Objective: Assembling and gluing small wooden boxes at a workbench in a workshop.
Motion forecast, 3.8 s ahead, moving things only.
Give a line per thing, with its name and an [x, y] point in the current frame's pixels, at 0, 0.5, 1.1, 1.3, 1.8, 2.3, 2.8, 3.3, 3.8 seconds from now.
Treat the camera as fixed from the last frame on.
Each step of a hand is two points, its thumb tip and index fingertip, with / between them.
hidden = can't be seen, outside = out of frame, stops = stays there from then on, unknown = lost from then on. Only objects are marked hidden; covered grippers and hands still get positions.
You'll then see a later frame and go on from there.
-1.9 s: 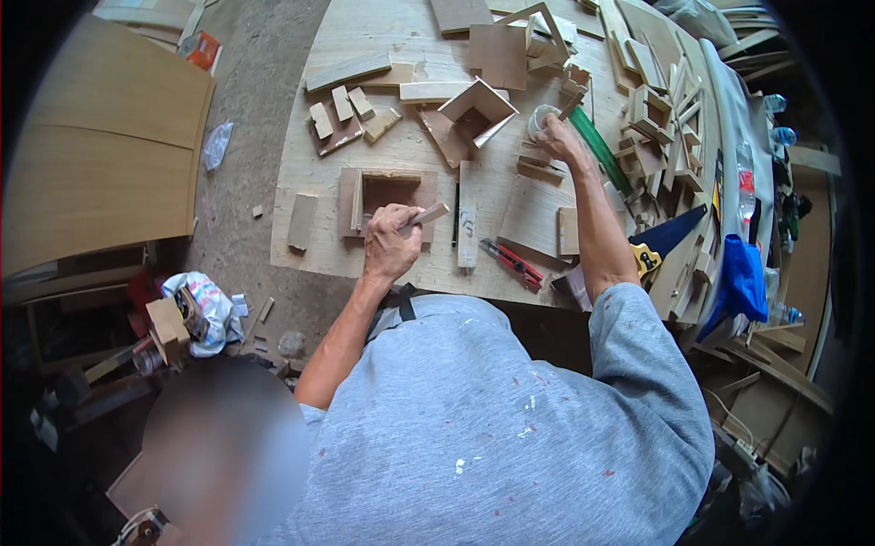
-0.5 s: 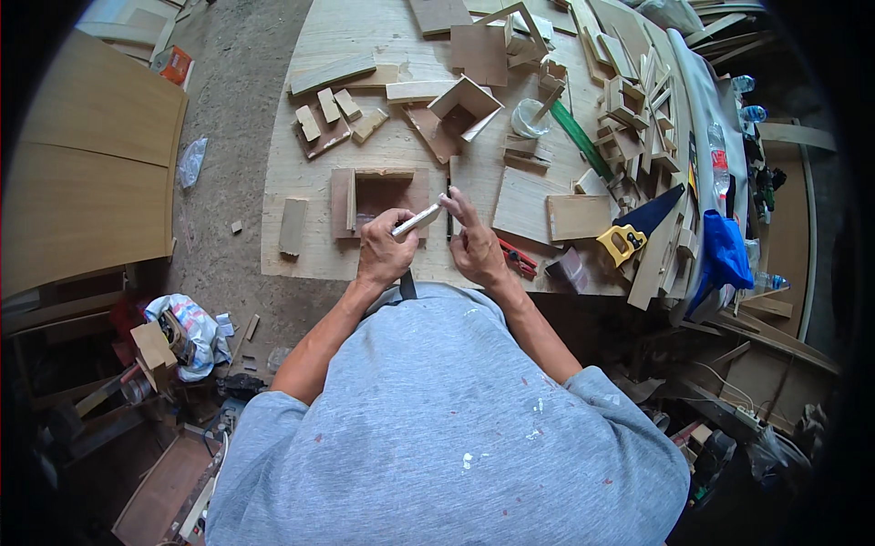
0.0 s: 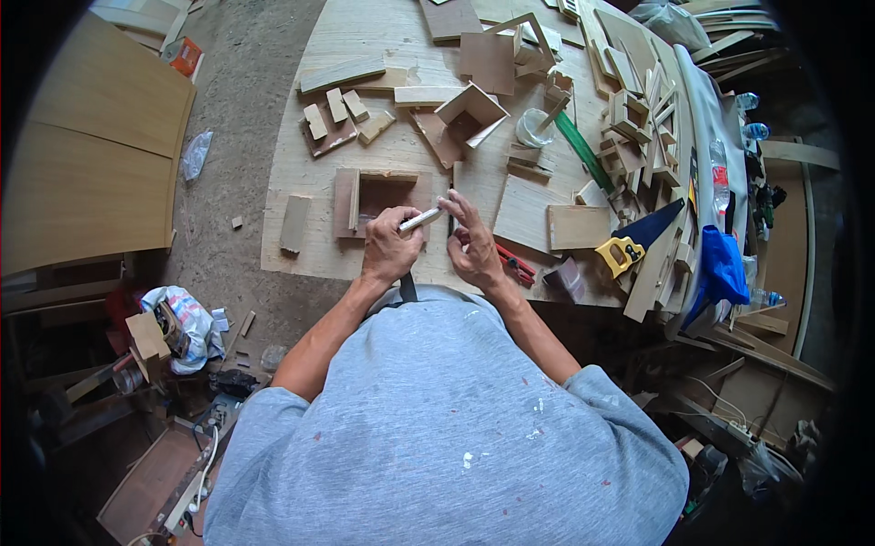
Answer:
small plywood panel: [420, 220] [419, 212] [426, 217] [423, 212] [440, 221] [438, 210] [426, 209] [426, 210] [425, 217]
right hand: [458, 239]/[457, 189] [461, 239]/[461, 183] [463, 243]/[467, 186] [469, 242]/[478, 187] [482, 229]/[468, 181] [488, 245]/[478, 195] [532, 144]/[533, 122] [477, 197]/[473, 160] [455, 228]/[452, 180]

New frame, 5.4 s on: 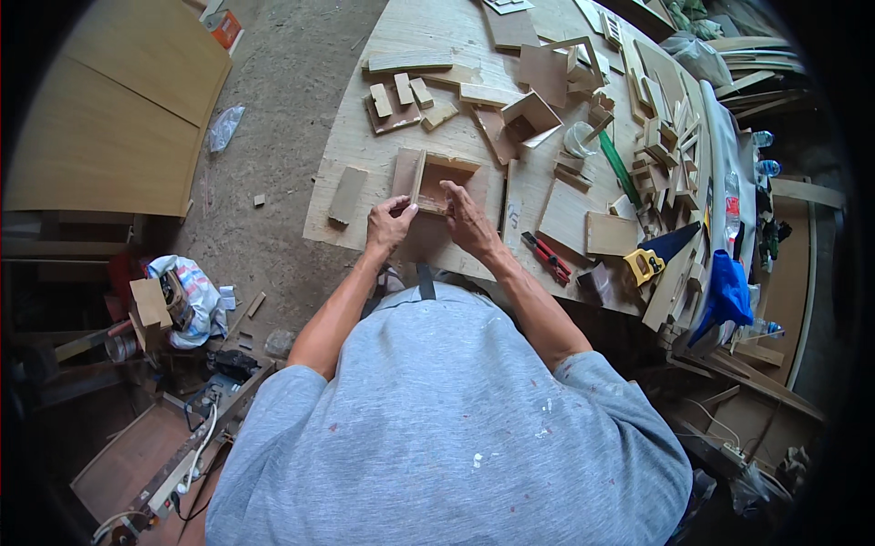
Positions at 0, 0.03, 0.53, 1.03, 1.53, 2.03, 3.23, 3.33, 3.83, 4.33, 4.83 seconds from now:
rectangular plywood panel: [347, 195] [347, 195] [347, 195] [347, 195] [347, 195] [347, 195] [504, 177] [520, 179] [532, 195] [525, 187] [531, 211]
left hand: [417, 207]/[408, 198] [416, 207]/[408, 198] [414, 211]/[405, 189] [411, 210]/[424, 193] [407, 212]/[410, 168] [419, 216]/[401, 165] [494, 184]/[507, 166] [512, 186]/[524, 169] [540, 202]/[526, 180] [528, 174]/[526, 177] [541, 202]/[526, 197]
right hand: [453, 214]/[446, 182] [452, 214]/[445, 181] [461, 222]/[465, 175] [473, 221]/[473, 183] [474, 221]/[474, 182] [471, 217]/[499, 169] [541, 187]/[555, 165] [561, 185]/[577, 166] [586, 169]/[593, 155] [574, 152]/[578, 138] [571, 155]/[576, 145]

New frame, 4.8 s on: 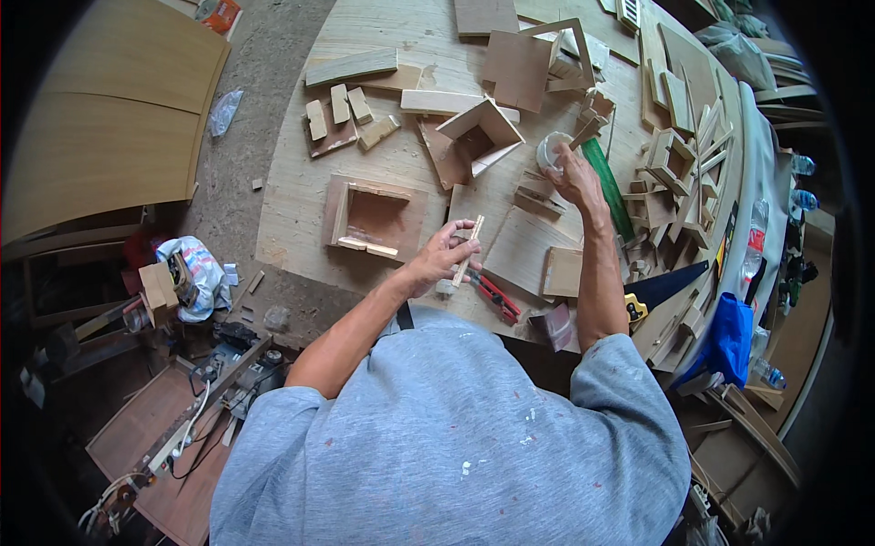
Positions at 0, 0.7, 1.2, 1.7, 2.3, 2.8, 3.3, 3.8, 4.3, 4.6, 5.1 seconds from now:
rectangular plywood panel: [468, 250] [450, 245] [442, 285] [415, 248] [422, 239] [444, 243] [463, 240] [441, 229] [451, 220] [449, 206] [458, 200]
left hand: [477, 243]/[473, 227] [440, 228]/[464, 228] [447, 279]/[461, 248] [415, 254]/[417, 235] [416, 245]/[418, 229] [440, 246]/[444, 232] [454, 247]/[459, 232] [436, 232]/[435, 224] [445, 227]/[445, 212] [441, 218]/[440, 202] [459, 214]/[463, 191]
right hand: [548, 170]/[557, 156] [524, 233]/[542, 199] [472, 260]/[523, 219] [443, 269]/[465, 225] [461, 268]/[465, 228] [482, 269]/[490, 230] [547, 206]/[563, 175] [551, 171]/[553, 149] [553, 174]/[556, 151] [563, 169]/[575, 142] [469, 249]/[510, 189]

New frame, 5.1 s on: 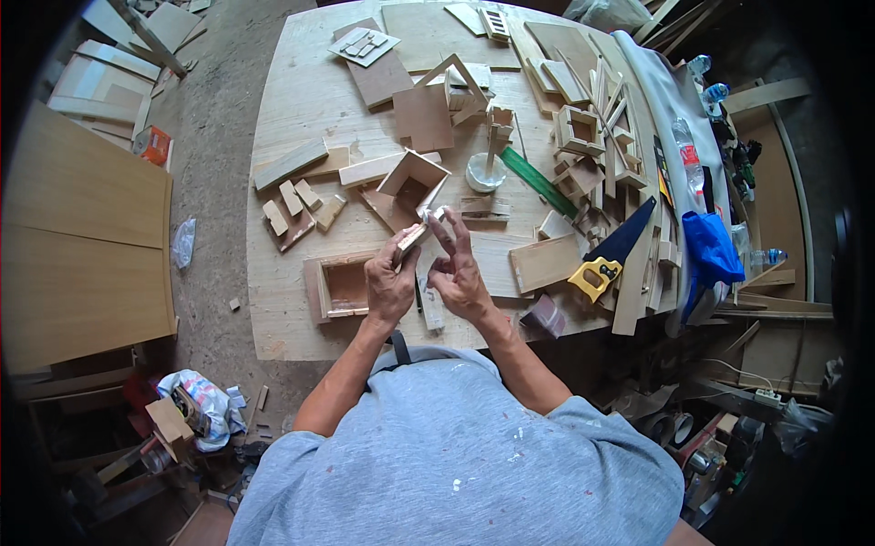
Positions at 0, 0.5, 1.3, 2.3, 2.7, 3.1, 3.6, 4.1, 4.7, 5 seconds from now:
rectangular plywood panel: [413, 238] [425, 235] [415, 245] [421, 248] [418, 255] [413, 266] [420, 259] [415, 262] [413, 266] [409, 266]
left hand: [418, 249]/[414, 229] [420, 252]/[417, 233] [419, 255]/[418, 239] [417, 260]/[416, 242] [412, 267]/[412, 250] [418, 269]/[417, 266] [410, 258]/[402, 244] [398, 251]/[406, 240] [398, 257]/[407, 249] [389, 258]/[392, 252]
right hand: [438, 274]/[449, 210] [458, 275]/[450, 227] [437, 295]/[448, 228] [449, 277]/[459, 220] [448, 277]/[462, 223] [445, 284]/[439, 237] [462, 282]/[468, 232] [444, 294]/[446, 247] [441, 299]/[449, 237] [451, 311]/[464, 259]

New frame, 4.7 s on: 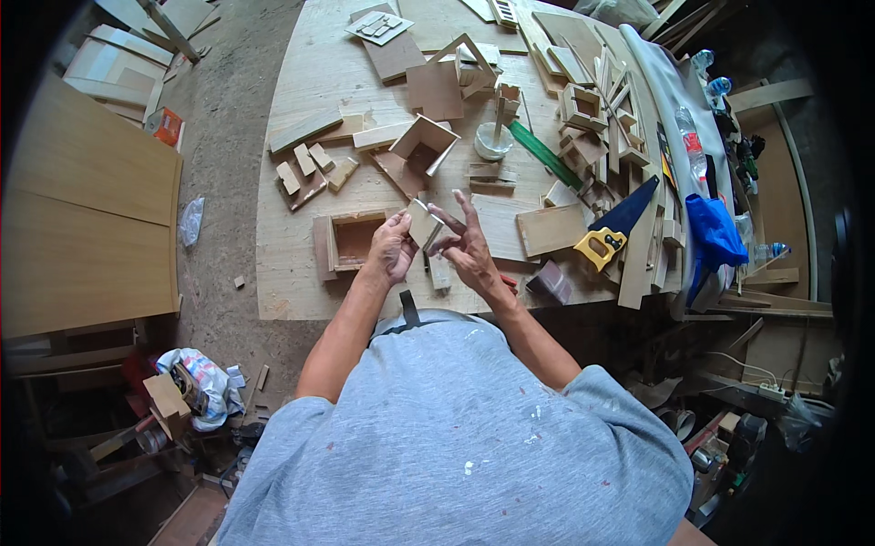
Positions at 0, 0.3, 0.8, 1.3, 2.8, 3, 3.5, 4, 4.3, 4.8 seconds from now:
rectangular plywood panel: [422, 224] [418, 226] [428, 221] [435, 224] [401, 239] [398, 236] [419, 231] [422, 242] [427, 246] [421, 249]
left hand: [408, 214]/[417, 208] [399, 217]/[402, 212] [409, 223]/[397, 222] [418, 250]/[416, 251] [370, 214]/[369, 196] [380, 218]/[389, 205] [391, 220]/[385, 207] [420, 236]/[415, 235] [424, 242]/[418, 243] [417, 245]/[412, 244]
right hand: [449, 253]/[459, 192] [459, 264]/[473, 209] [451, 243]/[472, 209] [442, 224]/[463, 206] [401, 224]/[406, 219] [395, 227]/[404, 221] [417, 232]/[428, 218] [487, 172]/[496, 159] [487, 158]/[490, 144] [489, 157]/[498, 143]

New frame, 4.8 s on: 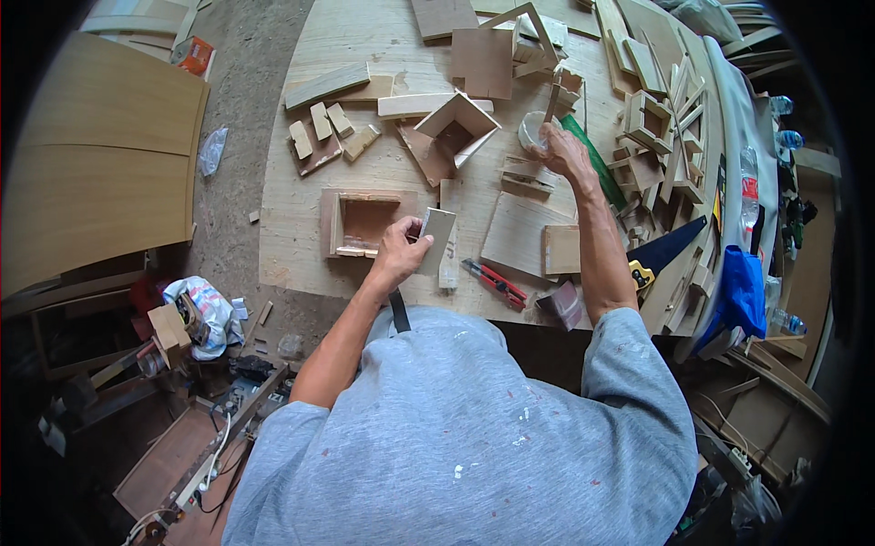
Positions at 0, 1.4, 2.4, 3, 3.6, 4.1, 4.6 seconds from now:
rectangular plywood panel: [433, 242] [438, 252] [427, 221] [408, 206] [404, 206] [391, 202] [403, 208]
left hand: [430, 237]/[425, 232] [436, 241]/[441, 236] [417, 218]/[415, 213] [403, 207]/[400, 203] [396, 206]/[392, 202] [386, 202]/[381, 201] [395, 205]/[392, 203]
right hand: [530, 149]/[544, 135] [466, 243]/[450, 200] [546, 153]/[546, 132] [500, 206]/[502, 161] [457, 265]/[456, 219] [440, 278]/[430, 234] [460, 253]/[452, 207]

